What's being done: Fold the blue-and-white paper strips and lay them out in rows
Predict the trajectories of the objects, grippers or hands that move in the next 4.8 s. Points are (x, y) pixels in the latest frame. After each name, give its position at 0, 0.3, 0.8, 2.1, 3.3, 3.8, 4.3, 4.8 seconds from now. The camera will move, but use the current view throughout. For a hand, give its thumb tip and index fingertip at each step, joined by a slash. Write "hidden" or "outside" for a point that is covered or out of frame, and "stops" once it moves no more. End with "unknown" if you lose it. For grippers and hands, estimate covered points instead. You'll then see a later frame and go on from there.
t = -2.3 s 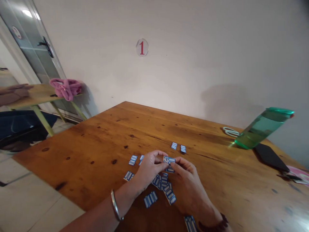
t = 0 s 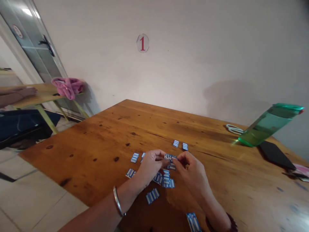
blue-and-white folded paper stack: (170, 161) (171, 161) (171, 160) (172, 161) (177, 162) (177, 163) (174, 157) (170, 157)
left hand: (176, 162)/(169, 162) (176, 161)/(169, 161) (174, 160)/(166, 158) (173, 161)/(169, 162) (165, 163)/(169, 155) (168, 170)/(173, 155) (174, 163)/(171, 159) (171, 155)/(166, 157)
right hand: (173, 158)/(177, 164) (173, 158)/(177, 163) (171, 159)/(170, 162) (172, 159)/(173, 162) (180, 165)/(176, 165) (180, 166)/(176, 165) (172, 160)/(174, 162) (175, 157)/(171, 162)

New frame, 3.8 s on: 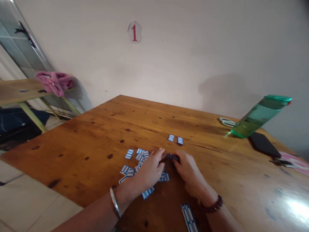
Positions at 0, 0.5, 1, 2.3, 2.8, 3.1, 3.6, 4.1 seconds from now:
blue-and-white folded paper stack: (172, 157) (169, 152) (164, 151) (166, 154) (167, 157) (168, 157) (165, 153) (167, 154)
left hand: (163, 164)/(168, 150) (168, 158)/(166, 154) (165, 150)/(160, 152) (167, 153)/(162, 154) (168, 154)/(163, 155) (169, 155)/(164, 156) (166, 152)/(162, 154) (167, 155)/(164, 156)
right hand: (175, 159)/(171, 159) (167, 154)/(168, 157) (169, 152)/(166, 156) (166, 155)/(167, 156) (168, 154)/(169, 160) (169, 155)/(169, 159) (175, 149)/(174, 156) (169, 153)/(174, 158)

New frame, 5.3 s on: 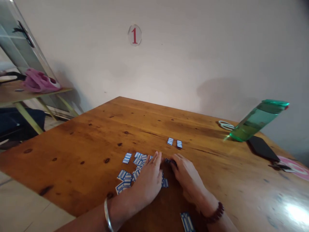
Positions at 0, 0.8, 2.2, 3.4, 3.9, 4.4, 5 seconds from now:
blue-and-white folded paper stack: (169, 161) (168, 162) (166, 164) hidden (189, 145) stops
left hand: (158, 170)/(162, 155) (159, 172)/(163, 155) (165, 162)/(162, 164) (152, 149)/(155, 150) stops

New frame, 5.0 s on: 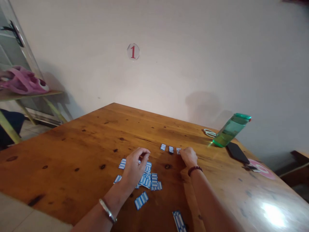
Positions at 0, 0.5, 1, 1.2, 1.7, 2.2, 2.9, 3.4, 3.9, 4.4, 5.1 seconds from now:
blue-and-white folded paper strip: hidden hidden hidden hidden hidden (152, 182) (160, 165) (162, 163) (171, 156) (167, 158) (165, 161)
blue-and-white folded paper stack: hidden hidden hidden hidden hidden hidden hidden (141, 169) (157, 154) (159, 158) (163, 162)
left hand: (148, 154)/(151, 155) (133, 142)/(134, 142) (122, 177)/(126, 173) (129, 219)/(139, 203) (134, 231)/(145, 221) (125, 190)/(132, 188) (133, 183)/(134, 178) (142, 171)/(145, 175) (159, 152)/(158, 152) (162, 158)/(159, 159) (164, 161)/(162, 161)
right hand: (180, 151)/(183, 151) (185, 163)/(184, 162) (186, 217)/(182, 212) (175, 191)/(167, 190) (148, 183)/(144, 180) (153, 185)/(149, 187) (157, 165)/(156, 173) (160, 164)/(160, 169) (170, 155)/(169, 157) (168, 156)/(168, 161) (165, 159)/(168, 163)

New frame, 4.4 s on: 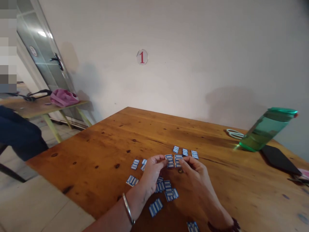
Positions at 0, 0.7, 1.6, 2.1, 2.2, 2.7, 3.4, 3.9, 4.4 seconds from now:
blue-and-white folded paper stack: (169, 160) (174, 164) (174, 165) (171, 161) (165, 155) (159, 150) (162, 155) (170, 161) (171, 163)
blue-and-white folded paper strip: hidden (167, 185) (167, 185) (167, 185) (167, 185) (165, 185) (175, 164) (172, 167) (178, 162)
left hand: (173, 160)/(170, 161) (175, 164)/(173, 164) (178, 164)/(177, 166) (173, 162)/(172, 163) (167, 156)/(166, 156) (161, 150)/(158, 149) (165, 155)/(164, 155) (169, 161)/(173, 162) (170, 162)/(174, 161)
right hand: (179, 159)/(179, 164) (176, 161)/(180, 166) (174, 163)/(179, 168) (175, 162)/(176, 166) (175, 162)/(175, 164) (163, 188)/(157, 183) (173, 164)/(172, 166) (172, 167)/(174, 174) (176, 161)/(177, 167)

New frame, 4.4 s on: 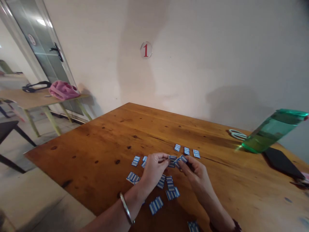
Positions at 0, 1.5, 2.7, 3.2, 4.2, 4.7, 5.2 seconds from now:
blue-and-white folded paper stack: (172, 161) (175, 163) (157, 145) (152, 142) (146, 139) (147, 139) (149, 140)
left hand: (171, 161)/(176, 160) (174, 164)/(179, 163) (159, 146)/(157, 145) (153, 143)/(150, 143) (146, 141)/(143, 140) (147, 141)/(144, 141) (150, 141)/(147, 141)
right hand: (178, 160)/(178, 166) (176, 161)/(180, 167) (175, 165)/(167, 160) (174, 180)/(157, 172) (180, 174)/(166, 164) (166, 174)/(161, 168) (166, 175)/(160, 171)

